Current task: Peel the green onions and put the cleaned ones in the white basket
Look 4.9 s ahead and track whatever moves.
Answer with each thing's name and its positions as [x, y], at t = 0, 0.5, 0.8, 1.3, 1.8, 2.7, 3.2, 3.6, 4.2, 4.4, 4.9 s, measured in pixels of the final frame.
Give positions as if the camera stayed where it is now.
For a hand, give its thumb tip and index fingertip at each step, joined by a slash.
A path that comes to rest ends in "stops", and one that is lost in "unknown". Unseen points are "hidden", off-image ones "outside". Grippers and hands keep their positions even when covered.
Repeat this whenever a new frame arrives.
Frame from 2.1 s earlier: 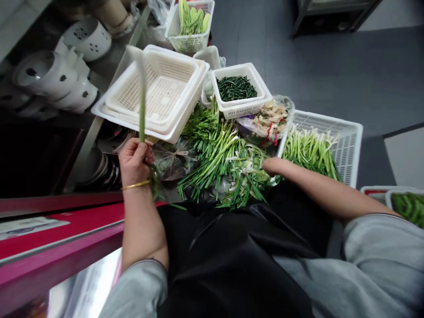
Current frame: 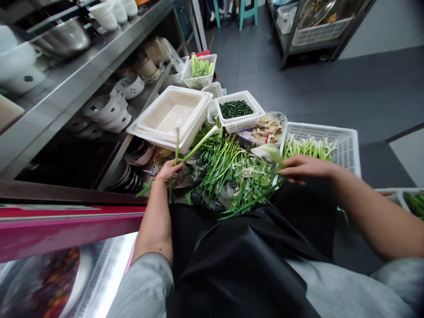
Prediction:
bunch of green onions: [176, 157] [201, 155] [186, 150] [209, 153] [213, 157] [180, 158] [161, 155] [184, 153] [196, 155] [184, 152] [188, 147]
left hand: [186, 165]/[186, 165] [203, 166]/[203, 167] [192, 157]/[190, 162] [212, 162]/[213, 162] [223, 169]/[221, 169] [194, 169]/[196, 165] [173, 168]/[175, 164] [198, 161]/[200, 160] [207, 168]/[213, 162] [194, 170]/[201, 163] [200, 156]/[200, 152]
right hand: [281, 181]/[289, 184] [216, 131]/[215, 137] [228, 150]/[229, 151] [223, 153]/[227, 154] [223, 158]/[229, 162] [278, 147]/[285, 150] [385, 137]/[368, 160] [239, 159]/[242, 157] [252, 155]/[253, 160] [343, 135]/[334, 144] [238, 139]/[238, 138]

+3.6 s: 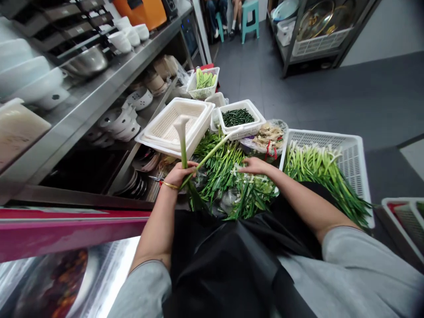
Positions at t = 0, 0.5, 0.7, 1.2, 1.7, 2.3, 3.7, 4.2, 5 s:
bunch of green onions: [184, 161] [195, 162] [185, 160] [187, 155] [183, 160] [212, 162] [196, 169] [189, 164] [209, 160]
left hand: [197, 168]/[200, 166] [205, 175]/[212, 169] [194, 176]/[201, 169] [198, 164]/[199, 159] [191, 163]/[195, 160] [216, 172]/[216, 169] [203, 176]/[208, 175] [197, 170]/[199, 169] [215, 165]/[212, 166]
right hand: [237, 165]/[240, 164] [247, 163]/[248, 167] [330, 144]/[322, 152] [236, 146]/[236, 145] [219, 161]/[221, 164] [217, 167]/[223, 167] [239, 160]/[241, 164] [230, 158]/[233, 160] [214, 179]/[216, 172]

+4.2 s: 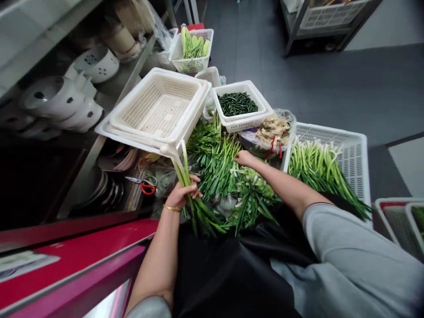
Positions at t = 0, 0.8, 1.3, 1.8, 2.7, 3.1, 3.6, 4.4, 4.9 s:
bunch of green onions: [185, 177] [211, 165] [208, 197] [187, 199] [206, 200] [218, 216] [197, 197] [198, 168] [166, 173]
left hand: [197, 186]/[200, 182] [219, 173]/[215, 174] [224, 214]/[211, 206] [209, 212]/[194, 211] [200, 199]/[202, 199] [226, 212]/[223, 213] [190, 199]/[193, 197] [215, 179]/[211, 171] [183, 183]/[182, 180]
right hand: [233, 159]/[236, 161] [217, 189]/[218, 179] [238, 202]/[241, 201] unknown

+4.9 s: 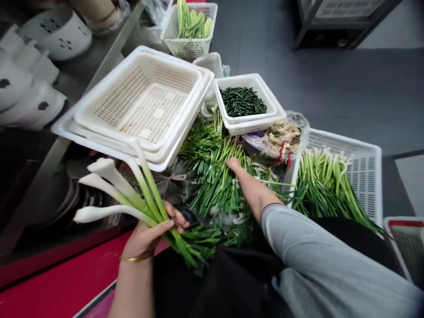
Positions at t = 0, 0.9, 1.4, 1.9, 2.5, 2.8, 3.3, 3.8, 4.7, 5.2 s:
bunch of green onions: [151, 210] [211, 233] [218, 272] [196, 257] [222, 253] [216, 252] [190, 257] [177, 203] [211, 210] [223, 247]
left hand: [175, 225]/[174, 218] [235, 244]/[228, 227] [239, 300]/[233, 268] [218, 280]/[210, 258] [240, 279]/[229, 261] [236, 277]/[227, 262] [213, 281]/[208, 259] [195, 208]/[193, 206] [227, 225]/[220, 216] [244, 276]/[234, 257]

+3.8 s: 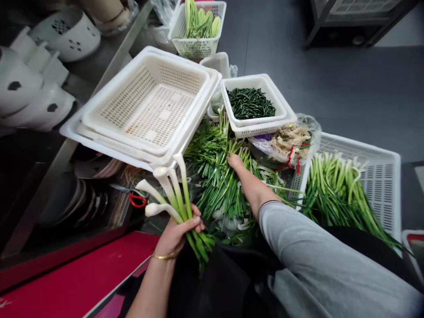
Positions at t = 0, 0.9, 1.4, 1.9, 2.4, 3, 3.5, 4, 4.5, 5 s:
bunch of green onions: [182, 210] [217, 220] [231, 264] [190, 254] [225, 258] [236, 257] [234, 270] [223, 252] [213, 250] [207, 244]
left hand: [200, 216]/[198, 213] [234, 236]/[226, 226] [253, 297]/[242, 273] [210, 274]/[200, 255] [250, 277]/[235, 255] [262, 289]/[249, 253] outside/[251, 255] [245, 273]/[237, 249] [235, 275]/[227, 247] [226, 260]/[222, 237]
right hand: [228, 157]/[228, 157] [243, 248]/[235, 238] [259, 294]/[260, 294] outside [246, 262]/[255, 258] [248, 284]/[256, 269] outside [337, 251]/[317, 220] [294, 209]/[298, 212] [307, 246]/[309, 247]

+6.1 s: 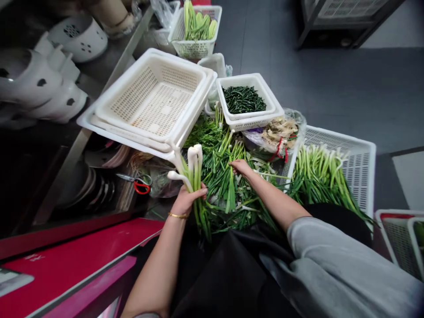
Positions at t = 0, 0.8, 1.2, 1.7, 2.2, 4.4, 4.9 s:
bunch of green onions: [194, 184] [211, 181] [201, 190] [186, 201] [209, 184] [312, 176] [312, 176]
single green onion: hidden hidden hidden hidden hidden [227, 154] [240, 155]
left hand: [207, 190]/[204, 187] [247, 271]/[245, 240] [233, 273]/[236, 246] [219, 290]/[221, 265] [248, 252]/[238, 231] [231, 165]/[229, 163] [240, 167]/[238, 165]
right hand: [229, 163]/[232, 166] [256, 257]/[250, 238] [302, 224]/[291, 202] outside/[400, 142] [266, 212]/[262, 205] [297, 160]/[297, 157] [258, 162]/[250, 151]

